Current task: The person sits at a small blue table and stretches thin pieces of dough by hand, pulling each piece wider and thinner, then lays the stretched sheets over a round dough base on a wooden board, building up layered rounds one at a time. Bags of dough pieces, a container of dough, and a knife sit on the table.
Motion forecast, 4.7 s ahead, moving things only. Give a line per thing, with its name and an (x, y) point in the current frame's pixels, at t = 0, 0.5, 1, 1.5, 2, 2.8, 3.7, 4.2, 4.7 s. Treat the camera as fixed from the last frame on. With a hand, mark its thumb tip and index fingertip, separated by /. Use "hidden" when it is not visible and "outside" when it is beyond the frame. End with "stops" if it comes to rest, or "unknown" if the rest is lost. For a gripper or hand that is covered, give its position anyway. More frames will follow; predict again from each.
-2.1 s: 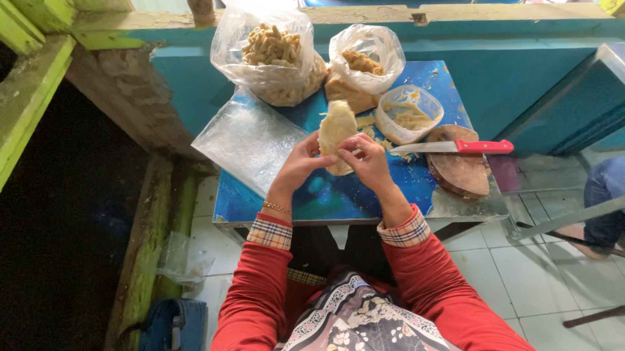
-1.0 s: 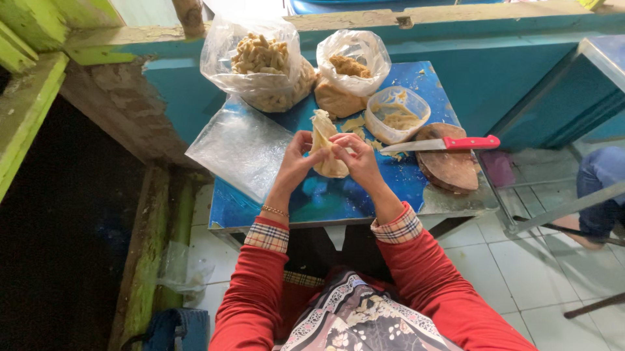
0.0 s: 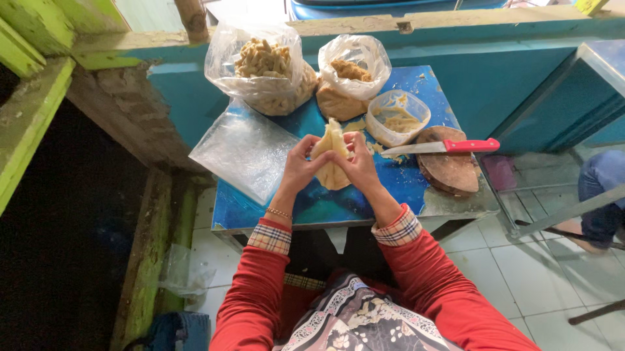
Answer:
stack of round dough sheets: (332, 154) (290, 150) (285, 155) stops
thin pale yellow dough sheet: hidden (364, 143) (346, 170) (345, 180) (346, 180) (347, 192) (351, 194) (356, 190) (350, 194)
left hand: (334, 150)/(327, 141) (276, 131)/(270, 125) (332, 153)/(341, 147) (325, 161)/(341, 158) (334, 164)/(337, 160) (342, 184)/(338, 182) (345, 190)/(340, 177) (344, 184)/(340, 178) (349, 183)/(346, 176)
right hand: (327, 149)/(340, 136) (379, 115)/(375, 107) (362, 153)/(365, 142) (366, 163)/(362, 160) (343, 165)/(356, 160) (355, 179)/(353, 179) (361, 190)/(356, 185) (356, 180)/(362, 175) (360, 188)/(360, 175)

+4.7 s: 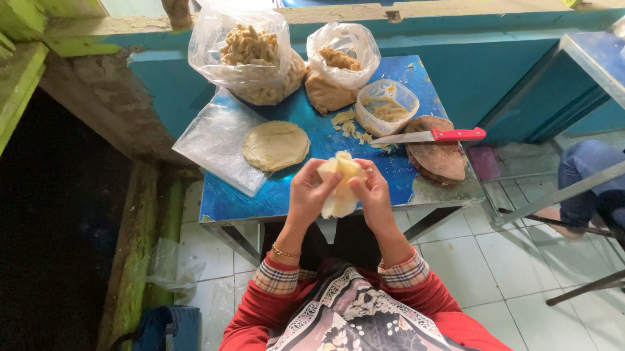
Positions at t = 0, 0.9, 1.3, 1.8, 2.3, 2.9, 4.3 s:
red-handled knife: (431, 137) (431, 137) (431, 137) (431, 137) (431, 137) (470, 137) (424, 106)
thin dough sheet with small holes: hidden (307, 180) (335, 191) (361, 199) (417, 165) (436, 166) (433, 174)
thin pale yellow dough sheet: (341, 182) (370, 167) (342, 169) stops
left hand: (339, 173)/(336, 166) (309, 164)/(311, 156) (333, 168)/(342, 158) (341, 188)/(341, 182) (401, 149)/(398, 147) (443, 143)/(446, 139) (408, 167)/(407, 164)
right hand: (350, 178)/(350, 165) (373, 156)/(370, 155) (375, 156)/(350, 156) (383, 183)/(381, 183) (437, 148)/(437, 143) (480, 154)/(483, 138) (445, 153)/(440, 155)

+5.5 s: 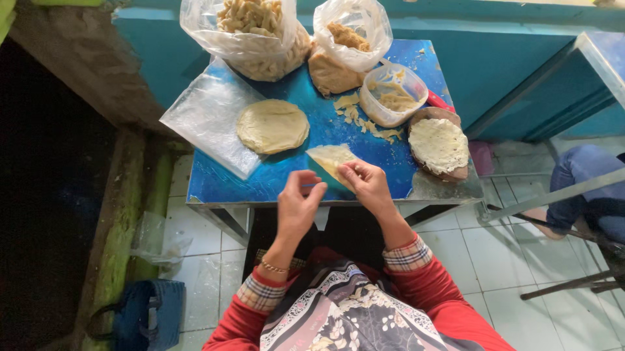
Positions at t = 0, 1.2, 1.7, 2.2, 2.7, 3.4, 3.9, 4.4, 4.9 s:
thin pale yellow dough sheet: (334, 162) (337, 168) (342, 177) (340, 172) (342, 187) (349, 182) (358, 197) (377, 189) (413, 183)
thin pale dough sheet: hidden hidden hidden hidden hidden hidden hidden (334, 191) (315, 190)
left hand: (322, 183)/(314, 176) (335, 178)/(327, 176) (338, 181)/(337, 179) (334, 182)/(322, 166) (333, 173)/(335, 175) (318, 173)/(318, 165) (346, 186)/(347, 184) (323, 182)/(325, 172) (304, 178)/(306, 173)
right hand: (341, 168)/(338, 169) (342, 178)/(340, 176) (342, 176)/(343, 165) (344, 175)/(347, 172) (354, 168)/(350, 165) (368, 167)/(372, 157) (380, 180)/(364, 170) (400, 174)/(399, 177) (431, 163)/(433, 158)

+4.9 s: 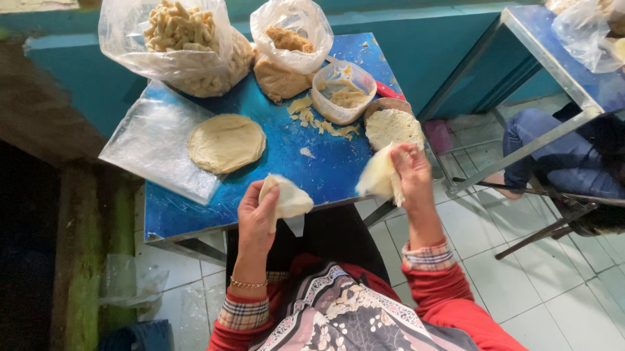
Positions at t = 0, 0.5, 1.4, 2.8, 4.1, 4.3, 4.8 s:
stack of round dough sheets: (227, 143) (227, 143) (227, 143) (227, 143) (242, 129) (281, 150) (295, 167)
thin pale yellow dough sheet: (381, 174) (389, 137) (397, 132) hidden hidden hidden hidden
thin pale dough sheet: (287, 198) (290, 200) (328, 194) (391, 130) (398, 132) stops
left hand: (274, 188)/(274, 182) (279, 187)/(280, 182) (316, 185)/(321, 179) (315, 183)/(318, 181) (233, 135)/(225, 128) (268, 154)/(274, 141) (292, 186)/(291, 178)
right hand: (394, 151)/(395, 146) (401, 109)/(402, 109) (377, 152)/(355, 147) (388, 148)/(390, 135) (266, 136)/(262, 129) (301, 168)/(296, 160) (309, 173)/(309, 169)

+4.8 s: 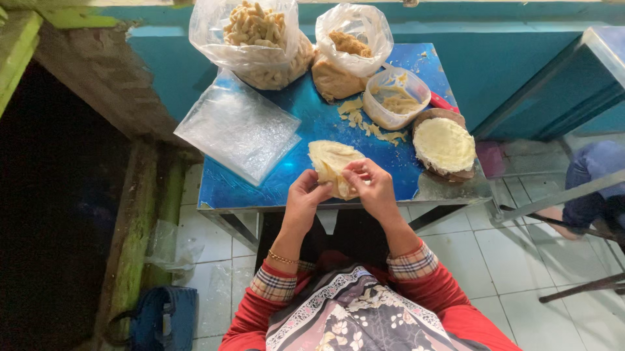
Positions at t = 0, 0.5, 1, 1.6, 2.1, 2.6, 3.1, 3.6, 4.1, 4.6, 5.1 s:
stack of round dough sheets: (335, 166) (343, 162) (339, 152) (286, 135) (264, 136) stops
thin yellowish dough sheet: hidden hidden hidden (375, 129) (356, 177) (360, 190) (352, 186) (362, 160) (352, 168) (358, 171) (359, 176)
left hand: (329, 184)/(328, 177) (333, 176)/(334, 172) (331, 161)/(329, 144) (269, 128)/(276, 105) (339, 157)/(349, 154) (347, 178)/(351, 173) (334, 170)/(336, 164) (340, 172)/(354, 169) (339, 180)/(352, 176) (344, 182)/(349, 174) (348, 183)/(349, 181)
right hand: (347, 174)/(347, 170) (351, 183)/(351, 161) (347, 164)/(355, 148) (390, 125)/(389, 112) (369, 159)/(364, 145) (367, 156)/(370, 141) (360, 172)/(359, 165) (347, 178)/(348, 168) (349, 192)/(354, 179) (358, 199)/(361, 189) (366, 185)/(366, 180)

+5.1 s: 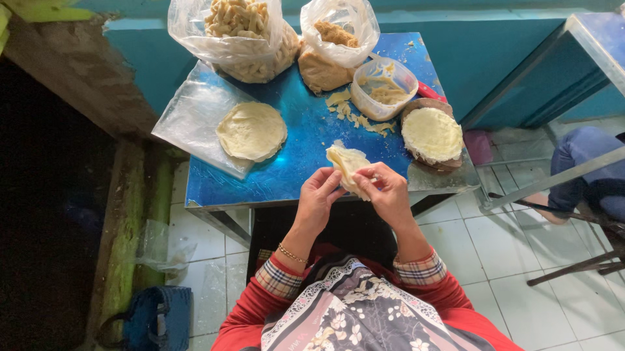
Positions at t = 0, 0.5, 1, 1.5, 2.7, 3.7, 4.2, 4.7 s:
thin yellowish dough sheet: (350, 169) (350, 180) (353, 177) (379, 170) (391, 171) (377, 178) (377, 184) (398, 186)
thin round dough sheet: hidden hidden hidden (338, 172) (308, 154) stops
left hand: (339, 176)/(340, 174) (340, 171)/(342, 171) (339, 178)/(341, 175) (320, 171)/(322, 166) (354, 152)/(367, 141) (354, 174)/(356, 170) (357, 178)/(352, 175) (381, 189)/(379, 189)
right hand: (357, 177)/(357, 173) (358, 165)/(354, 167) (360, 163)/(359, 161) (382, 147)/(382, 147) (390, 154)/(387, 149) (380, 165)/(387, 158) (387, 172)/(393, 165) (404, 175)/(410, 170)

